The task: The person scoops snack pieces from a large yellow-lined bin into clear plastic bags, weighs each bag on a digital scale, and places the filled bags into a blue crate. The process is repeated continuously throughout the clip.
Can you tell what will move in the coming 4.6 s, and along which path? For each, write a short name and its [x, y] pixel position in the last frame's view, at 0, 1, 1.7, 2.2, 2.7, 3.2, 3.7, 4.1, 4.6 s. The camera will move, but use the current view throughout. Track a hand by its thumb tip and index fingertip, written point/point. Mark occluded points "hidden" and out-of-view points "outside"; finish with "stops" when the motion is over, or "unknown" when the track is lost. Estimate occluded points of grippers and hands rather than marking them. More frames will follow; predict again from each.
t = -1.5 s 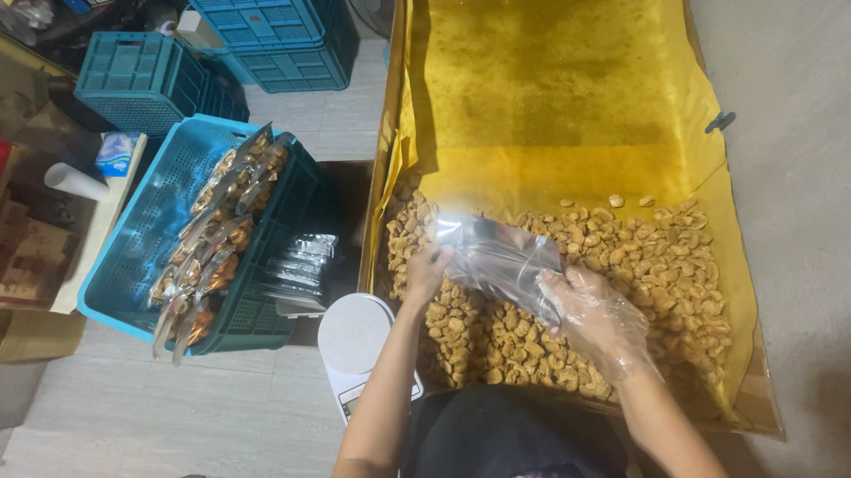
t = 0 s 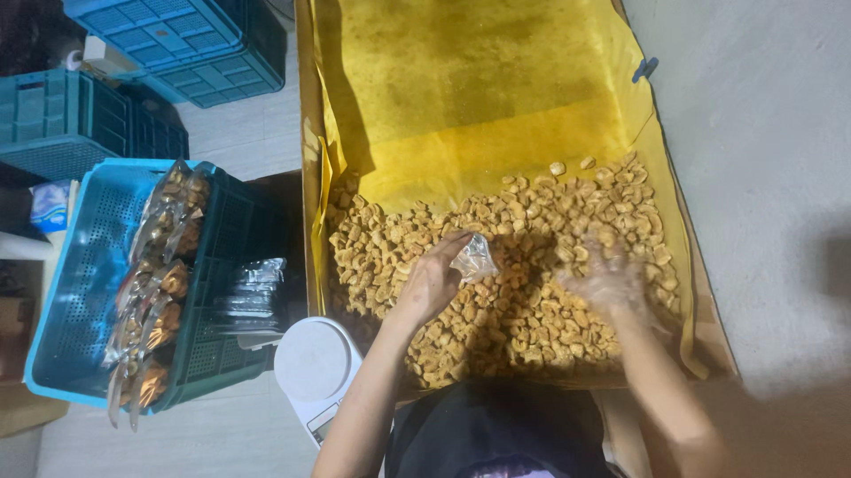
clear plastic pouch with silver back: [475, 259] [501, 268] [502, 269] [480, 260] [454, 263] [453, 262] [477, 259] [483, 267] [475, 264]
handful of golden snack pieces: hidden [553, 232] [505, 246] hidden hidden hidden hidden hidden hidden
handful of golden snack pieces: hidden hidden hidden hidden hidden [541, 265] [495, 235] [486, 253] [475, 256]
left hand: [441, 276]/[468, 236] [496, 284]/[491, 244] [496, 282]/[485, 230] [471, 278]/[468, 237] [438, 281]/[434, 240] [447, 287]/[436, 239] [484, 275]/[456, 227] [485, 288]/[462, 227] [472, 277]/[473, 237]
right hand: [560, 275]/[597, 236] [565, 231]/[564, 194] [517, 228]/[520, 211] [555, 252]/[587, 227] [554, 284]/[551, 252] [523, 264]/[528, 238] [516, 231]/[509, 199] [543, 196]/[532, 178] [488, 217]/[490, 202]

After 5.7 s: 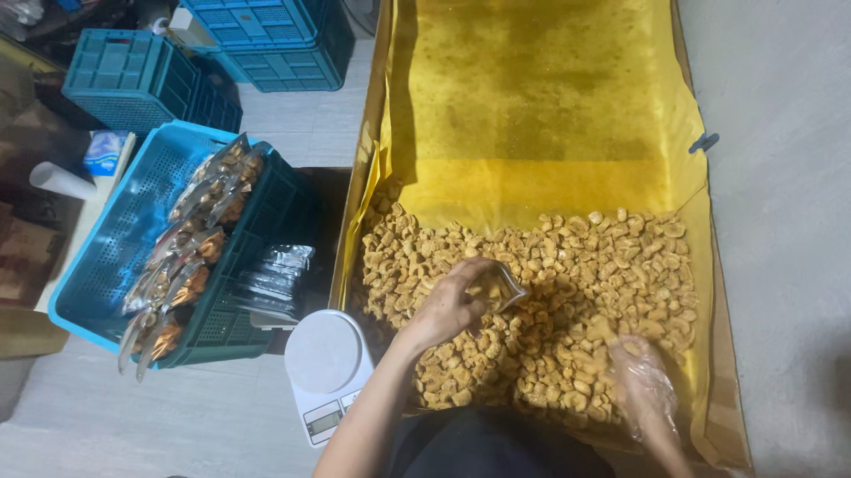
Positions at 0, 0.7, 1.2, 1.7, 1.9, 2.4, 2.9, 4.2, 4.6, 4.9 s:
clear plastic pouch with silver back: [497, 289] [513, 293] [496, 312] [490, 313] [493, 305] [467, 310] [316, 347] [307, 339] [312, 344] [285, 354]
few golden snack pieces: hidden hidden hidden [585, 348] [557, 310] hidden hidden hidden hidden hidden
left hand: [480, 308]/[490, 267] [506, 310]/[508, 267] [478, 315]/[498, 288] [472, 318]/[492, 296] [470, 319]/[486, 289] [445, 318]/[464, 289] [286, 363]/[292, 321] [284, 345]/[280, 342] [282, 339]/[273, 340] [292, 350]/[287, 293]
right hand: [611, 344]/[613, 342] [557, 274]/[519, 287] [604, 338]/[624, 327] [591, 346]/[592, 340] [563, 322]/[555, 301] [527, 292]/[522, 274] [419, 293]/[411, 282] [404, 297]/[397, 289] [421, 291]/[415, 280] [465, 267]/[461, 262]

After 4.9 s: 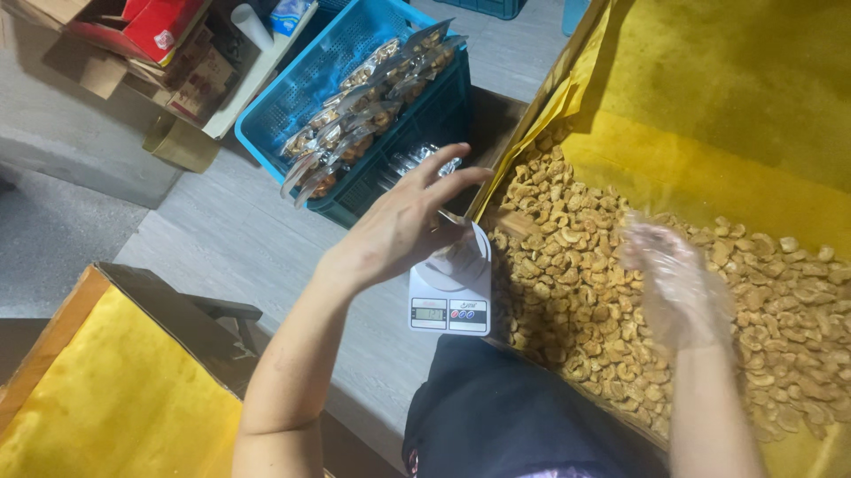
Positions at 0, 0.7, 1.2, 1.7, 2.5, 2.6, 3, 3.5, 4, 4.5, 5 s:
clear plastic pouch with silver back: [449, 242] [521, 230] [560, 263] [583, 335] [564, 329] [565, 332] [560, 335] [510, 287] [392, 142] [273, 115] [280, 139]
left hand: [457, 241]/[473, 184] [502, 182]/[489, 183] [572, 202]/[553, 192] [585, 269]/[580, 265] [603, 256]/[591, 257] [609, 264]/[601, 258] [524, 262]/[516, 259] [491, 232]/[509, 223] [371, 140]/[382, 105] [250, 127]/[249, 92] [273, 157]/[263, 123]
right hand: [639, 233]/[631, 227] [574, 199]/[568, 184] [608, 203]/[599, 198] [608, 268]/[599, 246] [616, 262]/[614, 259] [611, 268]/[613, 266] [608, 269]/[608, 272] [533, 217]/[520, 220] [418, 118]/[394, 104] [280, 99]/[263, 88] [283, 123]/[267, 115]

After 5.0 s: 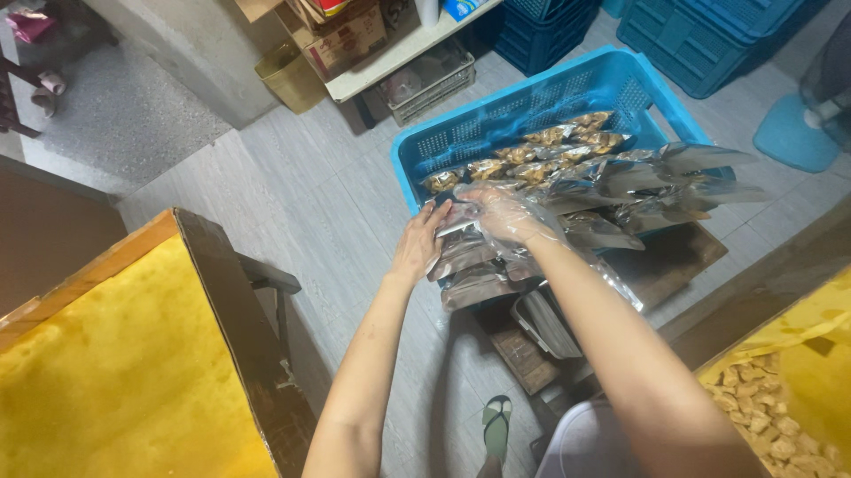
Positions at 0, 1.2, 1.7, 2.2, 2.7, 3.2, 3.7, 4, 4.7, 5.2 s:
clear plastic pouch with silver back: [460, 228] [464, 248] stops
clear plastic pouch with silver back: hidden [537, 340] [653, 368] outside outside outside outside outside outside outside
left hand: [439, 239]/[448, 200] [538, 339]/[520, 335] [660, 400]/[659, 394] outside outside outside outside outside outside outside
right hand: [475, 216]/[459, 195] [683, 431]/[678, 405] outside/[796, 464] outside outside outside outside outside outside outside

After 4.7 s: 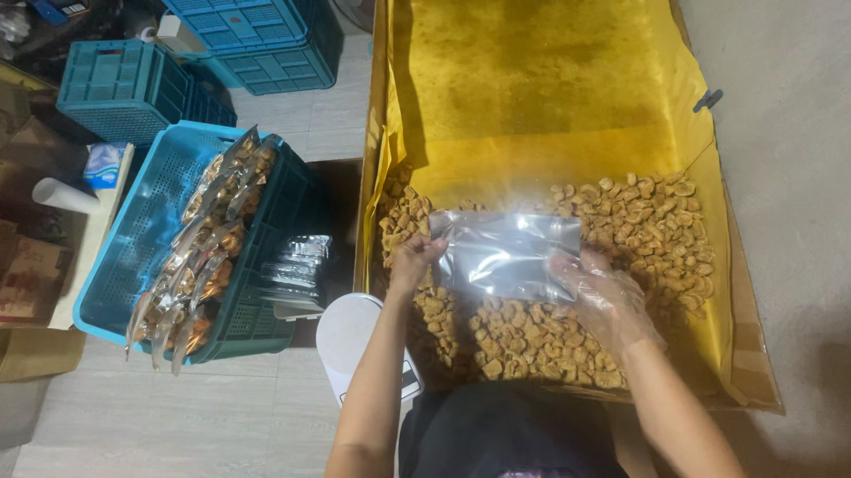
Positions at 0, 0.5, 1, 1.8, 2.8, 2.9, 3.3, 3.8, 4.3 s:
clear plastic pouch with silver back: [505, 255] [507, 249] [524, 250] [447, 228] [434, 252] [434, 255] [505, 261] [569, 258] [561, 257]
handful of golden snack pieces: hidden hidden hidden hidden hidden hidden [577, 263] [595, 237] hidden
left hand: [445, 242]/[442, 248] [447, 237]/[441, 234] [453, 240]/[458, 251] [418, 241]/[434, 205] [412, 271]/[420, 228] [417, 273]/[424, 230] [500, 279]/[499, 240] [564, 283]/[554, 235] [561, 279]/[552, 238]
right hand: [560, 256]/[563, 251] [549, 258]/[560, 260] [577, 254]/[581, 245] [488, 307]/[478, 269] [510, 314]/[501, 300] [519, 307]/[510, 286] [570, 250]/[577, 224] [646, 222]/[618, 206] [667, 216]/[619, 208]

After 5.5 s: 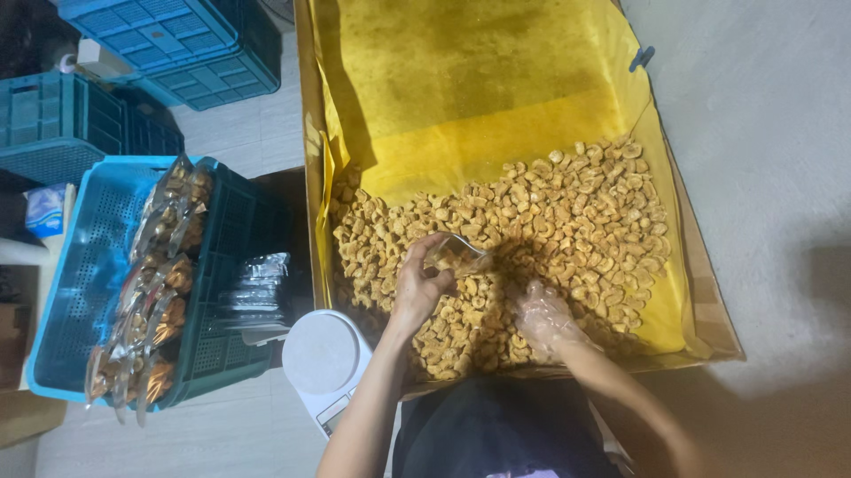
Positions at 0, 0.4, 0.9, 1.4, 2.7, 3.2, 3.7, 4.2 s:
clear plastic pouch with silver back: [459, 258] [497, 255] [539, 247] [543, 241] [503, 262] [500, 251] [511, 251] [483, 261]
handful of golden snack pieces: hidden [586, 255] [560, 232] hidden hidden hidden hidden hidden
handful of golden snack pieces: hidden hidden hidden hidden hidden [541, 230] [521, 241] hidden
left hand: [448, 275]/[441, 234] [502, 275]/[491, 230] [551, 266]/[538, 241] [548, 258]/[535, 213] [496, 273]/[489, 225] [501, 278]/[486, 226] [500, 259]/[504, 222] [469, 270]/[480, 239]
right hand: [521, 302]/[527, 295] [581, 228]/[580, 239] [592, 199]/[601, 177] [577, 203]/[568, 191] [560, 303]/[563, 280] [559, 213]/[547, 207] [564, 202]/[560, 190] [556, 285]/[560, 274]

